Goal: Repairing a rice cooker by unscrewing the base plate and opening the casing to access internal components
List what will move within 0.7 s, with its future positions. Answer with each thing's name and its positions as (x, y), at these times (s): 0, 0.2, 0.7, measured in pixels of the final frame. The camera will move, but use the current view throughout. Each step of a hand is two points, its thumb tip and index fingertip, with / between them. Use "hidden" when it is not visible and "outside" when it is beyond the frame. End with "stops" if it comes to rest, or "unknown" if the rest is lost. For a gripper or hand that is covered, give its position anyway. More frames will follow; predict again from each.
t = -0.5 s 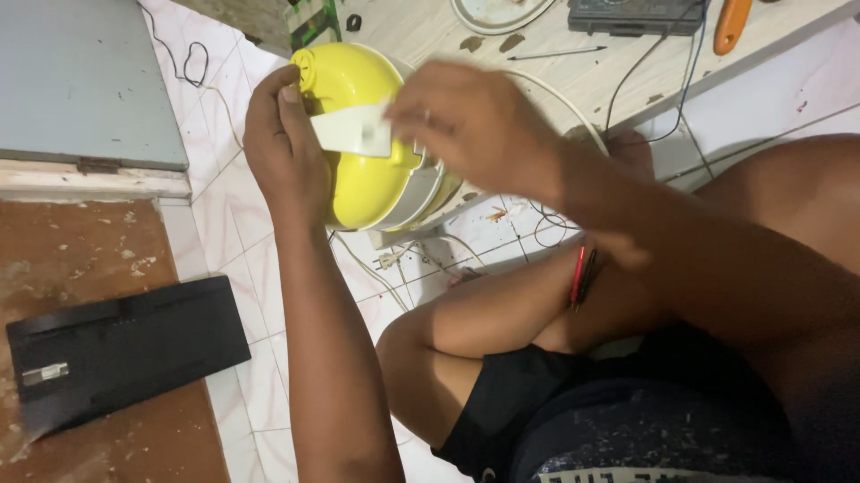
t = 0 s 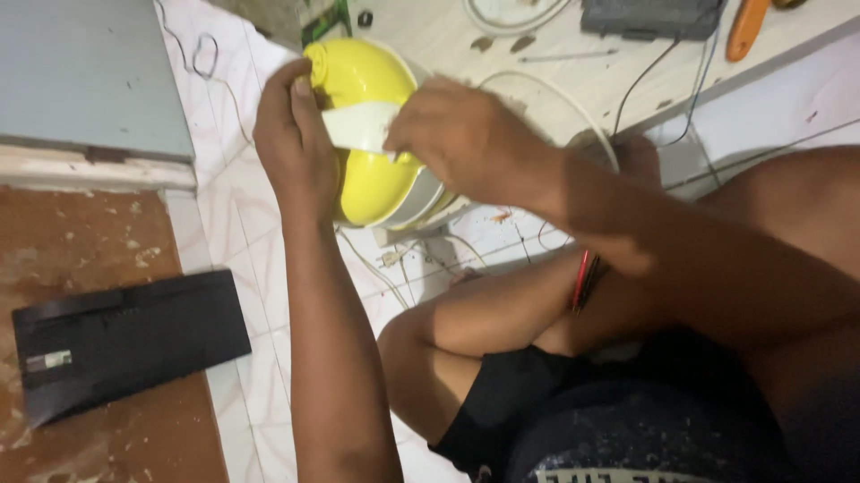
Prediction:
small crumpled white wipe: (392, 150) (392, 202) (422, 71)
right hand: (402, 134)/(389, 148) (399, 174)/(392, 175) (417, 89)/(409, 60)

